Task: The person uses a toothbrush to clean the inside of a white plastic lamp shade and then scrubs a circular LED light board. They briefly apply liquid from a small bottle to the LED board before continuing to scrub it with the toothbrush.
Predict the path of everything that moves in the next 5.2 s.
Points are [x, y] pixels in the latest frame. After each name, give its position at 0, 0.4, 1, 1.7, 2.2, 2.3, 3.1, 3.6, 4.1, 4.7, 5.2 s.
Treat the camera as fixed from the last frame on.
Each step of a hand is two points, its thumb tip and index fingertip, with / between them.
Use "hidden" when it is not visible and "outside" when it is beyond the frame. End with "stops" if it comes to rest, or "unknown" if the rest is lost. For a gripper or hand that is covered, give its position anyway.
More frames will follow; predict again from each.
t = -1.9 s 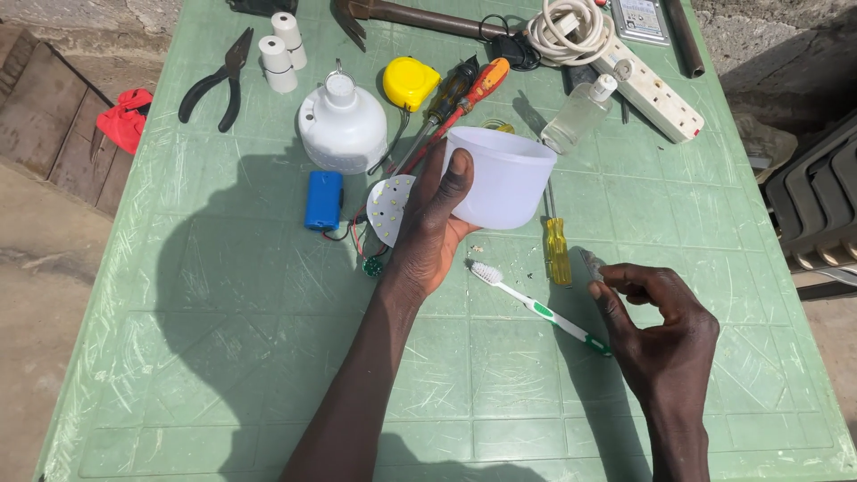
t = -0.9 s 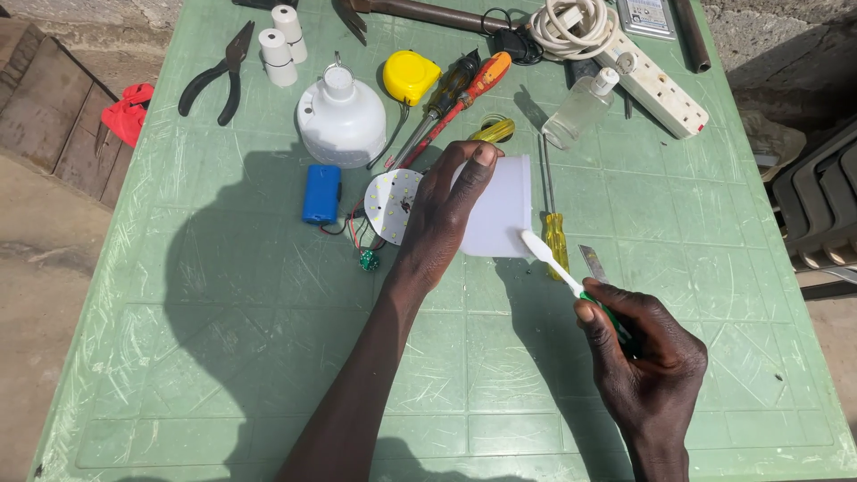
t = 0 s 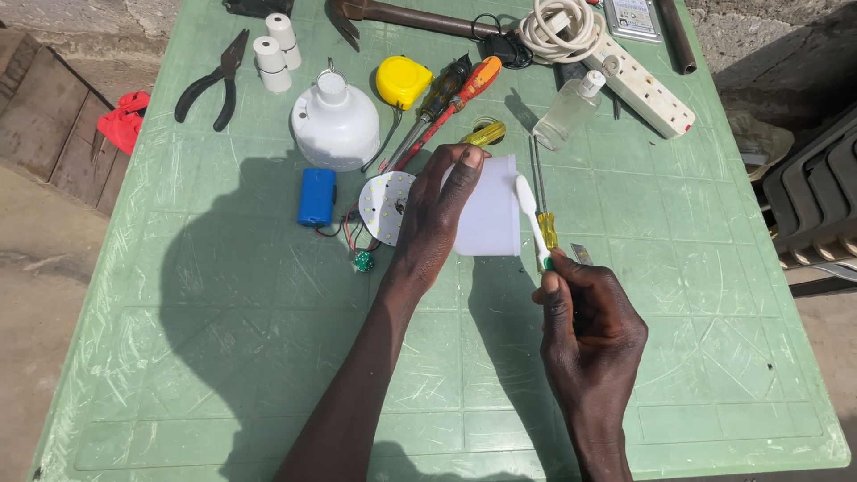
white plastic lamp shade: [483, 206] [491, 211] [497, 212] [503, 199] [526, 224] [519, 215] [513, 232] [517, 243] [484, 219] [497, 213] [477, 210]
green and white toothbrush: [546, 260] [562, 262] [574, 254] [613, 269] [599, 252] [578, 292] [598, 268] [564, 271] [575, 291] [519, 269] [515, 271]
left hand: [469, 156]/[483, 172] [490, 168]/[496, 168] [508, 201]/[489, 159] [489, 203]/[480, 151] [517, 266]/[518, 169] [510, 262]/[506, 165] [499, 237]/[503, 176] [498, 223]/[519, 160] [434, 183]/[482, 155] [449, 172]/[493, 151] [431, 161]/[483, 146]
right hand: [551, 278]/[548, 265] [565, 278]/[562, 273] [573, 273]/[570, 265] [623, 283]/[611, 279] [602, 260]/[594, 252] [585, 306]/[577, 293] [608, 278]/[597, 271] [569, 285]/[558, 269] [582, 306]/[567, 306] [536, 330]/[510, 260] [526, 302]/[510, 273]

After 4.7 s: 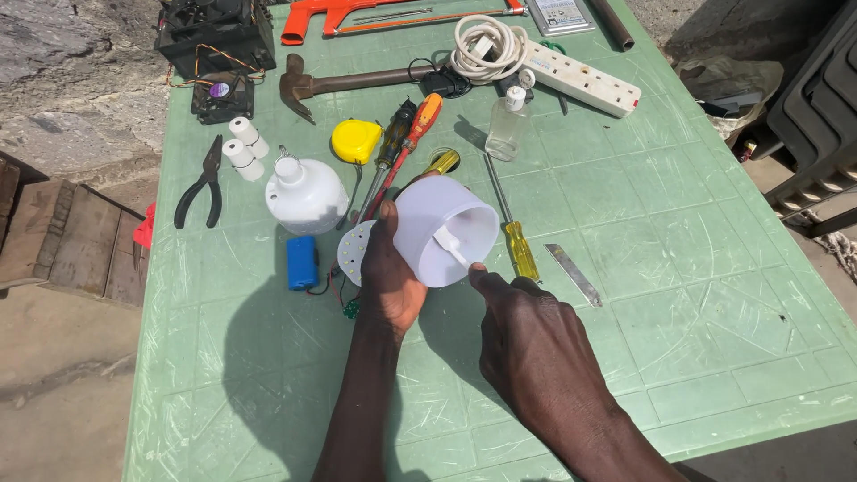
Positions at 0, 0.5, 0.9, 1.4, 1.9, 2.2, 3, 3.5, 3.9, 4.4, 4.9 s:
white plastic lamp shade: [443, 230] [427, 231] [444, 211] [443, 225] [436, 228] [444, 227] [429, 243] [431, 239] [418, 234] [426, 229] [403, 235]
green and white toothbrush: [479, 276] [467, 280] [501, 255] [493, 239] [470, 247] [489, 239] [512, 264] [497, 202] [506, 256] [496, 237] [467, 261]
left hand: [381, 208]/[430, 175] [369, 201]/[420, 173] [363, 191]/[431, 171] [371, 190]/[436, 177] [373, 195]/[432, 186] [364, 195]/[455, 200] [371, 193]/[437, 204] [363, 187]/[442, 203] [371, 210]/[419, 179] [370, 236]/[406, 164] [337, 197]/[390, 180]
right hand: [507, 329]/[471, 269] [481, 306]/[465, 283] [524, 265]/[512, 270] [507, 246]/[496, 251] [491, 263]/[474, 250] [505, 245]/[486, 237] [537, 267]/[498, 268] [533, 202]/[494, 196] [531, 257]/[504, 264] [514, 254]/[498, 237] [483, 280]/[474, 261]

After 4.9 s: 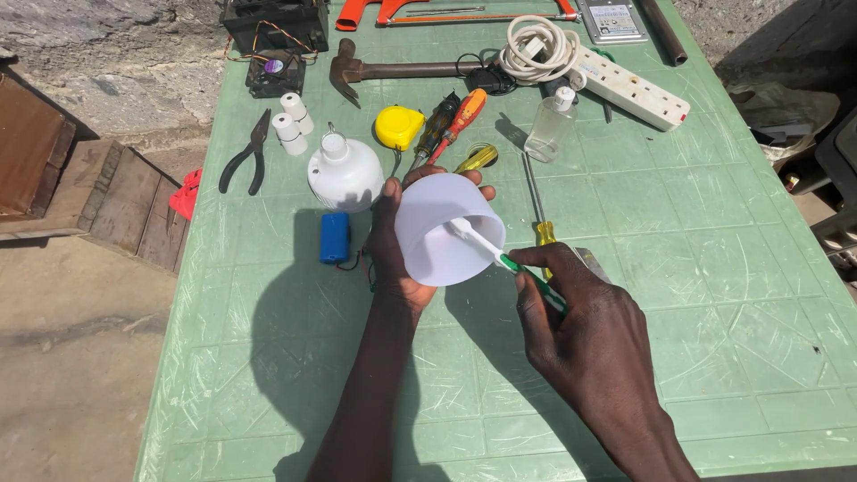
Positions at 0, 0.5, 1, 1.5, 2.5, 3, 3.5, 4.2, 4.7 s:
green and white toothbrush: [509, 262] [478, 270] [473, 246] [533, 245] [505, 268] [485, 272] [489, 285] [493, 266] [508, 280]
left hand: [390, 184]/[442, 173] [394, 176]/[446, 168] [391, 172]/[446, 165] [410, 181]/[455, 173] [385, 177]/[457, 169] [384, 179]/[452, 169] [393, 184]/[460, 178] [408, 187]/[468, 180] [387, 185]/[450, 166]
right hand: [524, 283]/[515, 263] [498, 295]/[479, 276] [505, 269]/[479, 250] [553, 265]/[532, 247] [521, 293]/[523, 294] [506, 291]/[498, 294] [510, 307]/[495, 293] [506, 284]/[501, 272] [523, 295]/[515, 285]

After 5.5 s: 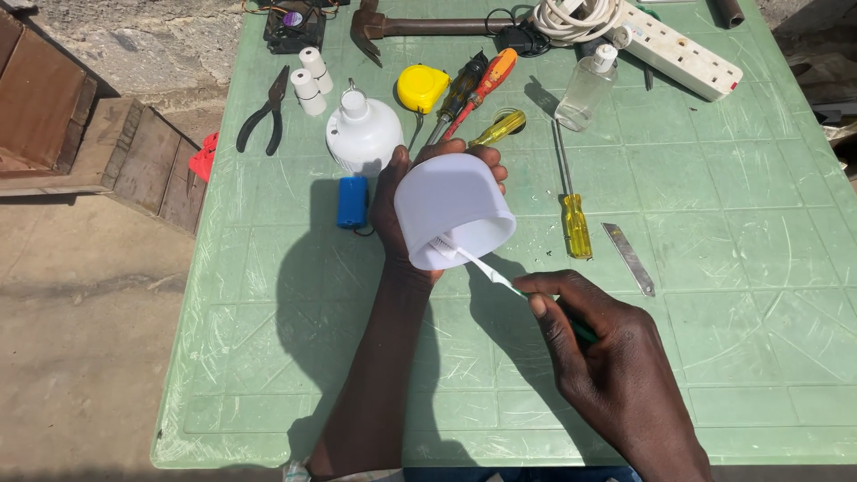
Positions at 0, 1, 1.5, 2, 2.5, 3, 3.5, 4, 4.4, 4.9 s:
white plastic lamp shade: [453, 212] [455, 194] [462, 156] [482, 199] [495, 202] [491, 205] [485, 210] [483, 201] [456, 192] [456, 191]
green and white toothbrush: [517, 291] [543, 281] [666, 254] [557, 256] [530, 263] [537, 245] [537, 266] [535, 265] [570, 268] [570, 268]
small clear bottle with white cap: [585, 90] [585, 90] [585, 90] [585, 90] [585, 90] [585, 90] [585, 90] [585, 90] [585, 90] [607, 93]
left hand: [399, 153]/[457, 147] [394, 141]/[454, 128] [384, 141]/[459, 122] [415, 136]/[499, 138] [443, 142]/[511, 142] [441, 145]/[505, 144] [437, 154]/[508, 137] [432, 147]/[496, 127] [390, 140]/[462, 113] [389, 140]/[455, 111]
right hand: [538, 302]/[513, 298] [561, 302]/[551, 278] [688, 269]/[664, 236] [592, 275]/[562, 252] [562, 273]/[527, 258] [564, 260]/[541, 247] [561, 285]/[539, 276] [554, 281]/[531, 268] [699, 138]/[684, 128] [611, 87]/[668, 77]

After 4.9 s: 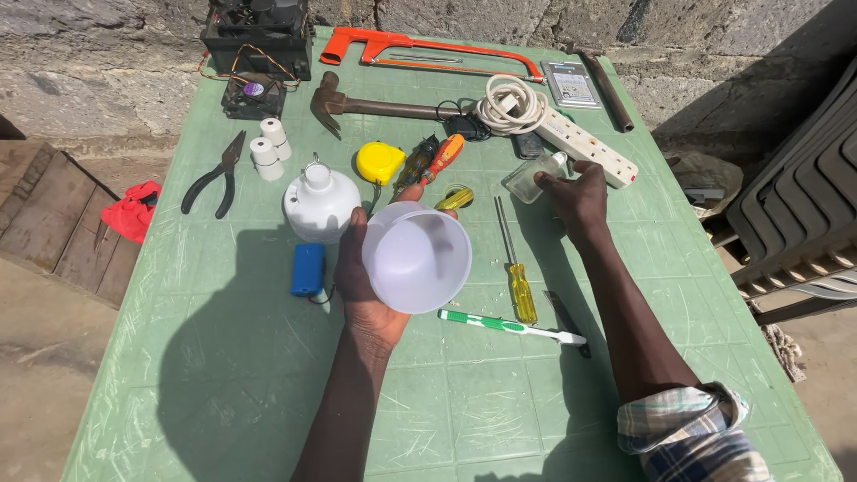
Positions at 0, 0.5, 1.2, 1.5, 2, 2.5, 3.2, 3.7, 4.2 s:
white plastic lamp shade: [416, 258] [414, 259] [413, 270] [418, 267] [433, 270] [426, 277] [427, 238] [430, 248] [455, 249]
green and white toothbrush: [512, 327] [512, 327] [512, 327] [512, 327] [512, 327] [512, 327] [512, 327] [498, 341] [575, 325]
small clear bottle with white cap: [533, 177] [550, 176] [571, 207] [578, 200] [572, 160] [581, 152] [572, 144] stops
left hand: [358, 213]/[416, 190] [363, 216]/[393, 186] [357, 223]/[416, 199] [358, 221]/[421, 199] [374, 225]/[433, 202] [373, 229]/[430, 209] [363, 203]/[420, 183] [366, 212]/[436, 189] [406, 216]/[457, 191]
right hand: [537, 174]/[578, 169] [521, 182]/[561, 167] [558, 192]/[579, 157] [573, 178]/[601, 148] [551, 162]/[602, 119] [567, 168]/[613, 125] [617, 190]/[638, 180] [517, 347]/[501, 327] [592, 333]/[603, 305]

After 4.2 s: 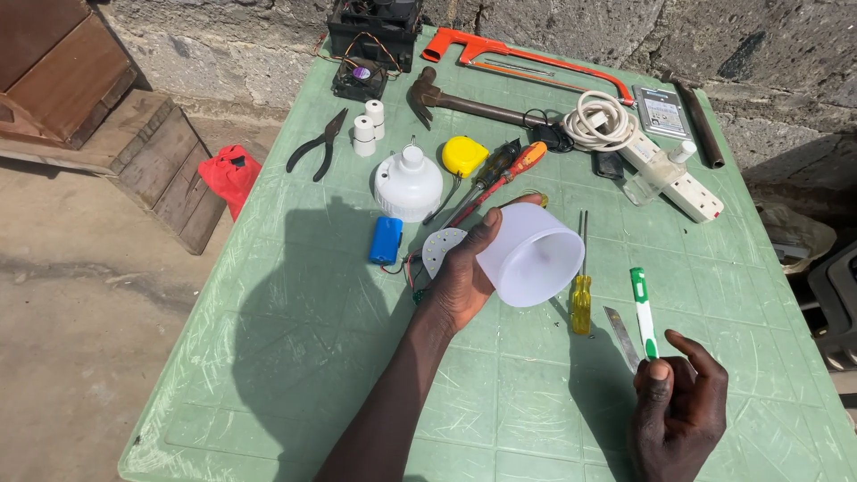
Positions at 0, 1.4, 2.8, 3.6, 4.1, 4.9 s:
white plastic lamp shade: [529, 254] [532, 244] [530, 250] [550, 272] [557, 284] [573, 288]
green and white toothbrush: [651, 348] [655, 341] [596, 346] [619, 300] [643, 316] [677, 295]
left hand: [491, 214]/[538, 199] [492, 203]/[530, 193] [510, 221]/[533, 196] [547, 243]/[543, 229] [552, 247]/[547, 245] [576, 315]/[552, 232]
right hand: [658, 363]/[672, 338] [684, 374]/[656, 345] [621, 370]/[583, 347] [615, 317]/[602, 307] [652, 329]/[648, 312] [616, 299]/[624, 344]

